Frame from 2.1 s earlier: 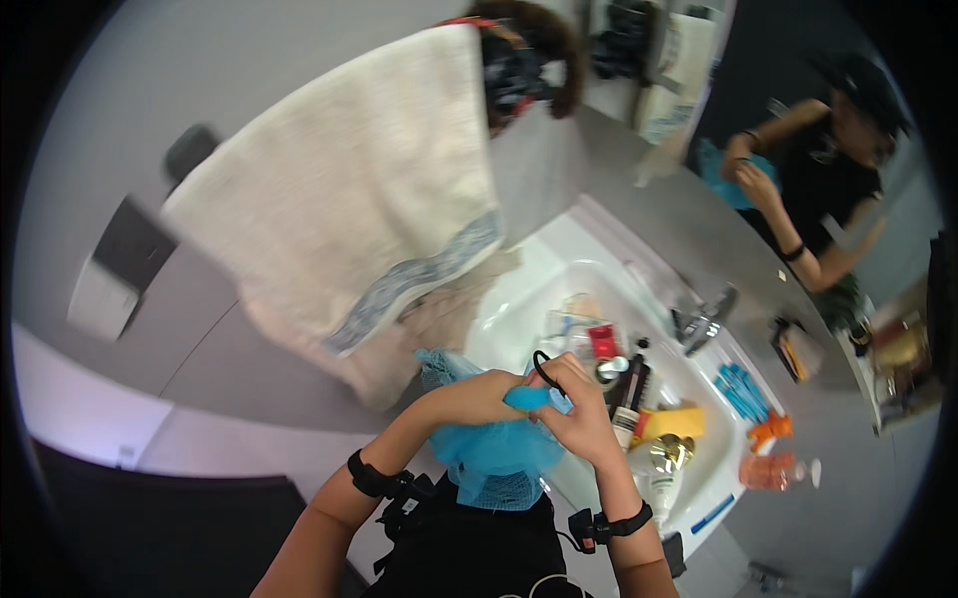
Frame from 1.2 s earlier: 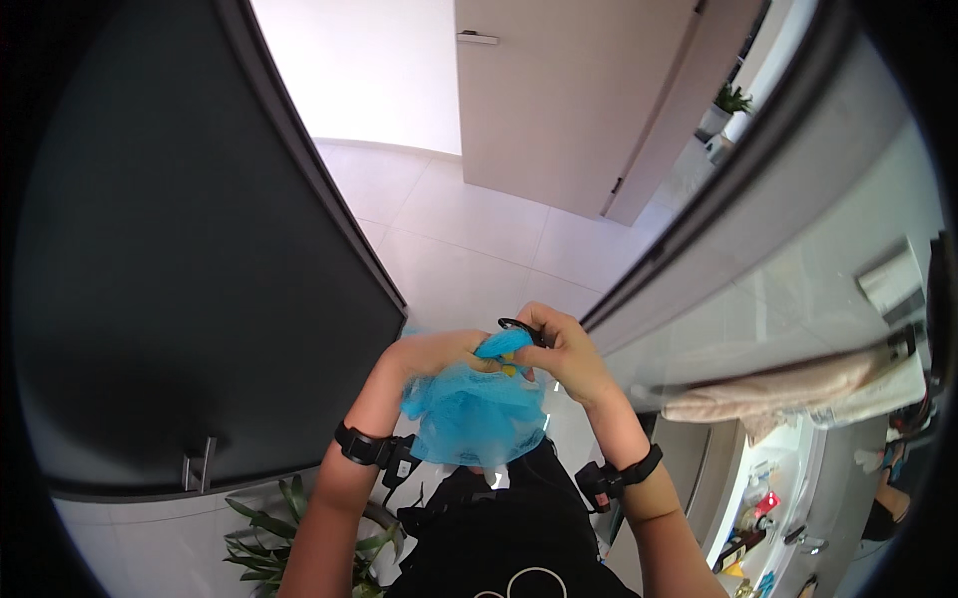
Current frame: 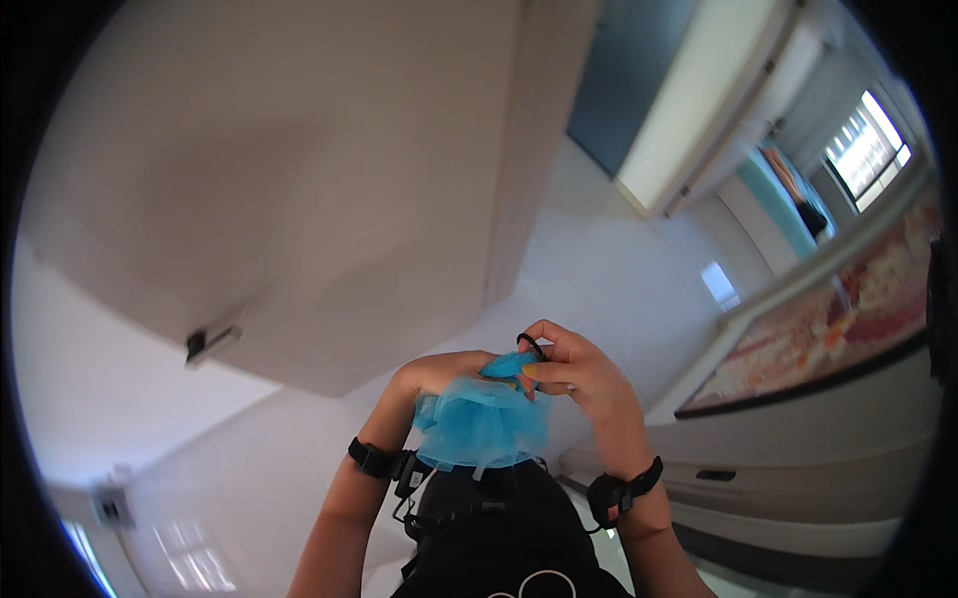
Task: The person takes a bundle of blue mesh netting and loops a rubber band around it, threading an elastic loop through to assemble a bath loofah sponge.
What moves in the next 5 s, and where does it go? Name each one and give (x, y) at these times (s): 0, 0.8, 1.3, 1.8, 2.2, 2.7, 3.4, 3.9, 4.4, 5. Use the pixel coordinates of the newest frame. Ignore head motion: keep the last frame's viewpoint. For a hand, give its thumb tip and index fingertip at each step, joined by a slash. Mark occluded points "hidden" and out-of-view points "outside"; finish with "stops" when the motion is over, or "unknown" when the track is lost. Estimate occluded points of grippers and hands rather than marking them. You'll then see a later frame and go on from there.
blue mesh netting bundle: (482, 416) (646, 185) (620, 72) (538, 23) (474, 14) (425, 6) (366, 7) (363, 3) outside outside
black elastic band: (531, 347) (672, 158) (640, 64) (559, 27) (494, 14) (440, 2) (375, 0) outside outside outside
left hand: (513, 402)/(528, 396) (654, 190)/(657, 190) (624, 84)/(629, 79) (544, 32)/(546, 32) (481, 20)/(482, 19) (428, 12)/(430, 10) (371, 11)/(371, 9) (364, 6)/(360, 1) outside outside
right hand: (530, 374)/(525, 350) (670, 160)/(670, 160) (636, 64)/(635, 64) (556, 27)/(556, 27) (491, 15)/(492, 15) (437, 1)/(437, 2) (373, 0)/(373, 1) (363, 0)/(363, 1) outside outside

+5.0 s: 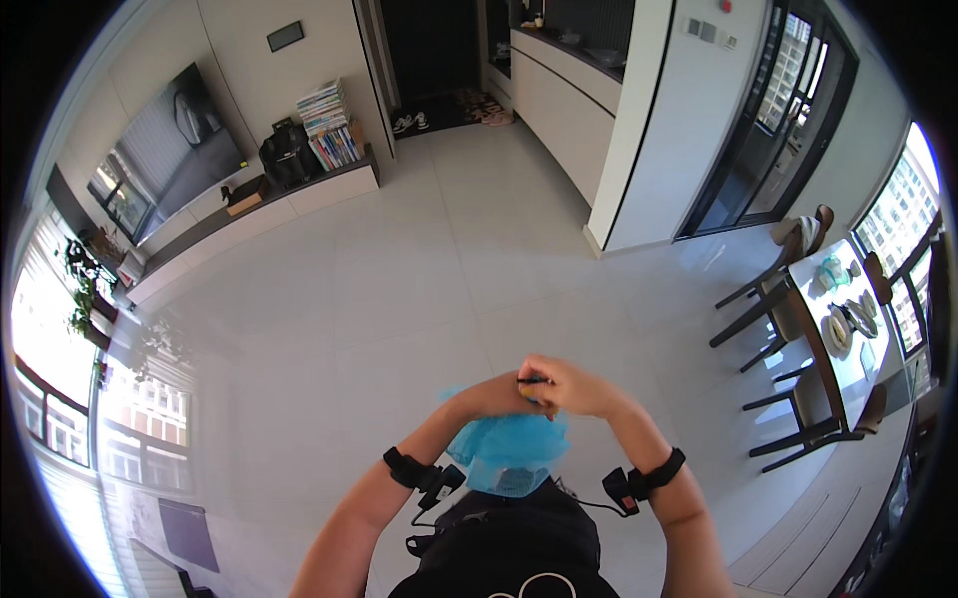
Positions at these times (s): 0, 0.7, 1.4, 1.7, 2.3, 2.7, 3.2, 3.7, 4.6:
blue mesh netting bundle: (506, 444) (484, 194) (476, 103) (501, 100) (524, 71) (529, 49) (562, 48) (548, 45) (460, 34)
black elastic band: (533, 381) (502, 150) (492, 81) (517, 72) (573, 65) (583, 103) (587, 127) (555, 98) (501, 52)
left hand: (550, 412)/(553, 401) (508, 177)/(516, 181) (499, 96)/(500, 101) (519, 94)/(521, 99) (538, 68)/(542, 73) (534, 42)/(534, 43) (574, 49)/(572, 51) (561, 43)/(559, 46) (461, 29)/(461, 31)
right hand: (524, 390)/(527, 387) (492, 152)/(494, 155) (489, 82)/(487, 85) (515, 71)/(515, 74) (575, 63)/(573, 64) (594, 101)/(591, 101) (596, 125)/(601, 131) (563, 97)/(563, 97) (504, 49)/(502, 51)

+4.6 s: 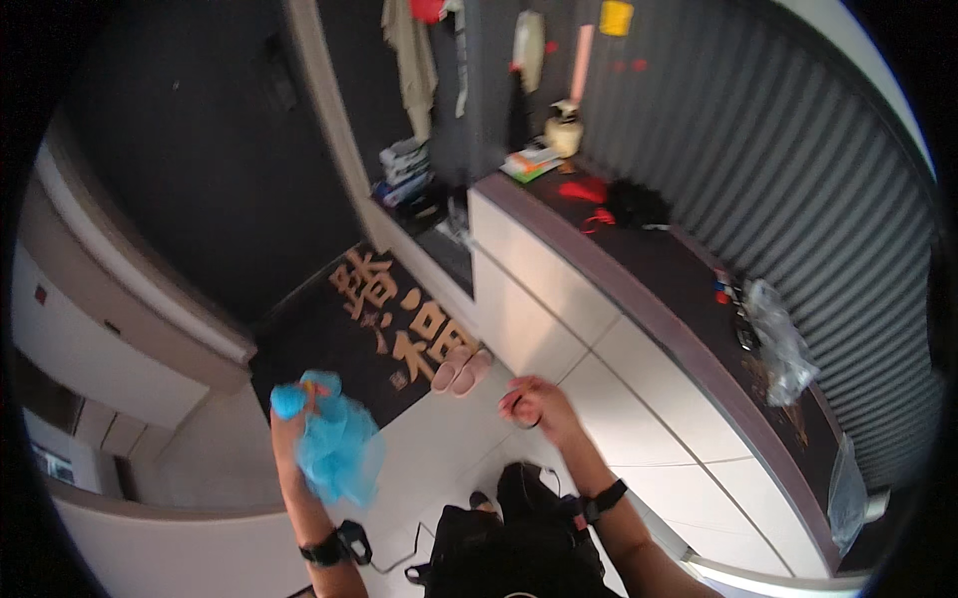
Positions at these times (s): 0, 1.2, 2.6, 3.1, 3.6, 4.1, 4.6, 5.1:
blue mesh netting bundle: (335, 440) (446, 44) (593, 498) (708, 533) (766, 543) (777, 551) (792, 542) (802, 533)
black elastic band: (525, 411) (480, 254) (632, 537) (732, 557) (786, 534) (793, 545) (811, 521) (834, 484)
large clear plastic bag: (847, 493) (847, 493) (847, 493) (847, 493) (847, 493) (837, 461) (811, 417) (811, 417)
cabinet drawer: (804, 539) (804, 539) (804, 539) (804, 539) (804, 539) (804, 539) (804, 539) (763, 535)
left hand: (311, 386)/(320, 398) outside (638, 526)/(645, 517) (735, 536)/(740, 532) (786, 538)/(784, 531) (791, 544)/(792, 537) (809, 521)/(809, 515) (819, 508)/(820, 499)
right hand: (525, 387)/(514, 385) (492, 224)/(485, 221) (671, 523)/(652, 533) (754, 573)/(750, 567) (810, 558)/(821, 553) (828, 505)/(841, 489) (820, 551)/(819, 546) (780, 549)/(769, 539)

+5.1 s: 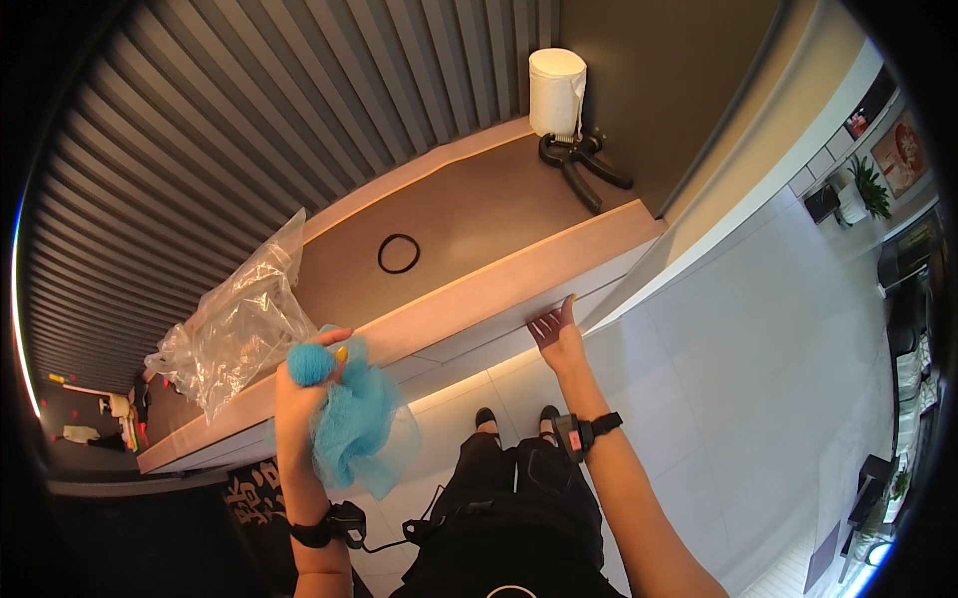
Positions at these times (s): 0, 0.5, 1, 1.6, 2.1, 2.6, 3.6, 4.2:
blue mesh netting bundle: (356, 416) (373, 428) (377, 409) (384, 394) stops
cabinet drawer: (531, 311) (530, 313) (561, 348) (569, 371) (561, 362) stops
bunch of cards and packets with a black marker: hidden hidden (506, 383) (506, 383) (506, 383) (497, 387) (517, 366) (550, 357)
left hand: (340, 361)/(344, 342) (366, 396)/(375, 371) (375, 376)/(376, 361) (385, 362)/(391, 321) (388, 355)/(391, 309) stops
right hand: (569, 297)/(543, 306) (565, 298)/(538, 298) (586, 361)/(567, 360) (602, 398)/(587, 396) (632, 408)/(625, 408) (513, 408)/(488, 376) (538, 379)/(517, 357) (575, 376)/(574, 350)

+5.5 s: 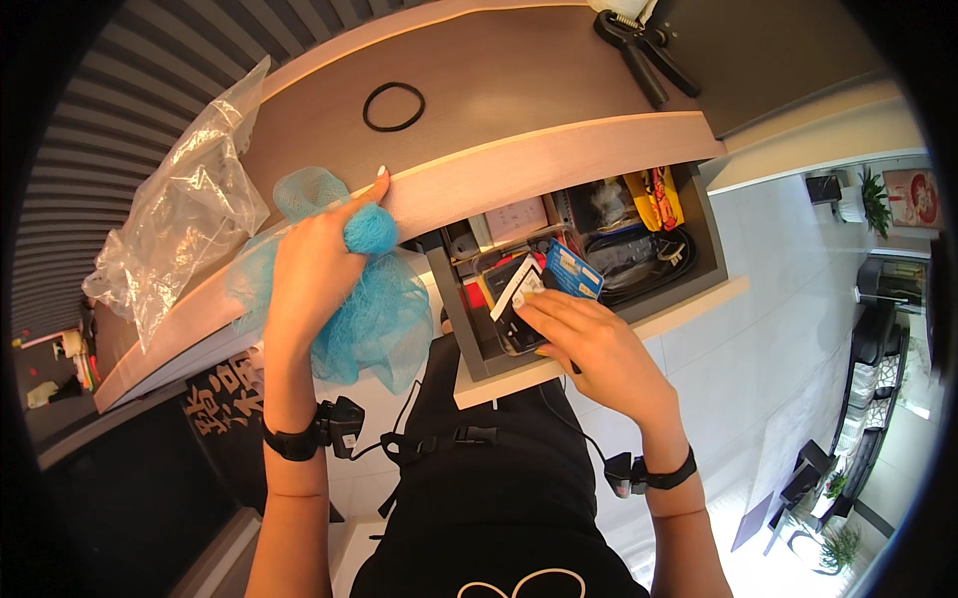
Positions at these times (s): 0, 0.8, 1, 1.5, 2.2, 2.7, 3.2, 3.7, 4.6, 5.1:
cabinet drawer: (572, 281) (572, 281) (572, 281) (572, 281) (572, 281) (572, 281) (572, 281) (572, 281) (605, 272) (622, 271)
bunch of cards and packets with a black marker: (531, 292) (532, 294) (529, 287) (524, 286) (511, 294) (532, 295) stops
yellow printed packet: (656, 199) (656, 199) (656, 199) (656, 199) (656, 199) (656, 199) (671, 187) (680, 182) (667, 194) (667, 194)
left hand: (359, 245)/(385, 176) (355, 238)/(371, 177) (357, 235)/(372, 175) (358, 236)/(372, 175) (359, 239)/(372, 176) (359, 237)/(370, 178) (358, 233)/(373, 175) (358, 221)/(361, 168) (349, 228)/(360, 178) (353, 226)/(363, 183)
right hand: (549, 350)/(531, 312) (562, 299)/(574, 281) (515, 315)/(538, 287) (497, 347)/(497, 273) (511, 333)/(504, 265) (574, 279)/(595, 234) (689, 188)/(692, 178) (692, 167)/(693, 162) (629, 344)/(625, 311) (625, 313)/(626, 284)

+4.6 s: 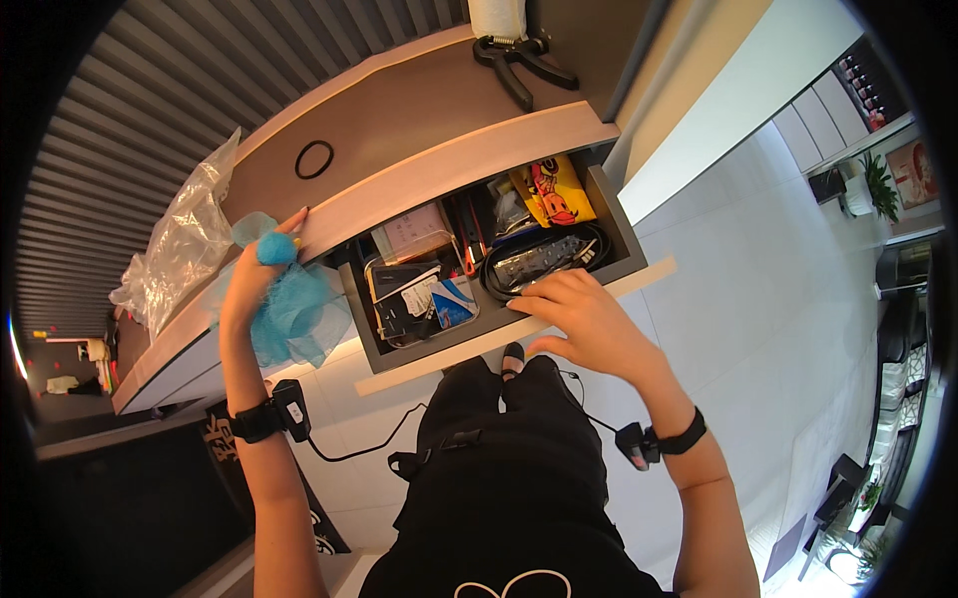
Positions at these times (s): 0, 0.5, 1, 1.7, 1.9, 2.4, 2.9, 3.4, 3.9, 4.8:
blue mesh netting bundle: (290, 299) (291, 297) (243, 351) (277, 364) (287, 349) (304, 346) (291, 335) (308, 335) (323, 350) (291, 311)
black elastic band: (313, 158) (313, 158) (313, 158) (313, 158) (319, 159) (259, 231) (253, 247) (271, 243) (268, 300) (265, 276)
cabinet drawer: (488, 272) (478, 263) (396, 253) (174, 309) stops
left hand: (293, 253)/(301, 215) (293, 251)/(301, 219) (230, 304)/(230, 302) (271, 310)/(278, 302) (284, 297)/(292, 291) (292, 290)/(302, 288) (298, 292)/(300, 277) (297, 296)/(307, 286) (328, 314)/(329, 301) (280, 285)/(261, 259)
right hand: (535, 345)/(523, 311) (529, 314)/(521, 283) (498, 233)/(505, 222) (343, 170)/(343, 161) (345, 167)/(342, 158) (264, 225)/(267, 211) (271, 274)/(262, 252) (306, 253)/(248, 191) (311, 318)/(239, 253) (284, 287)/(290, 280)

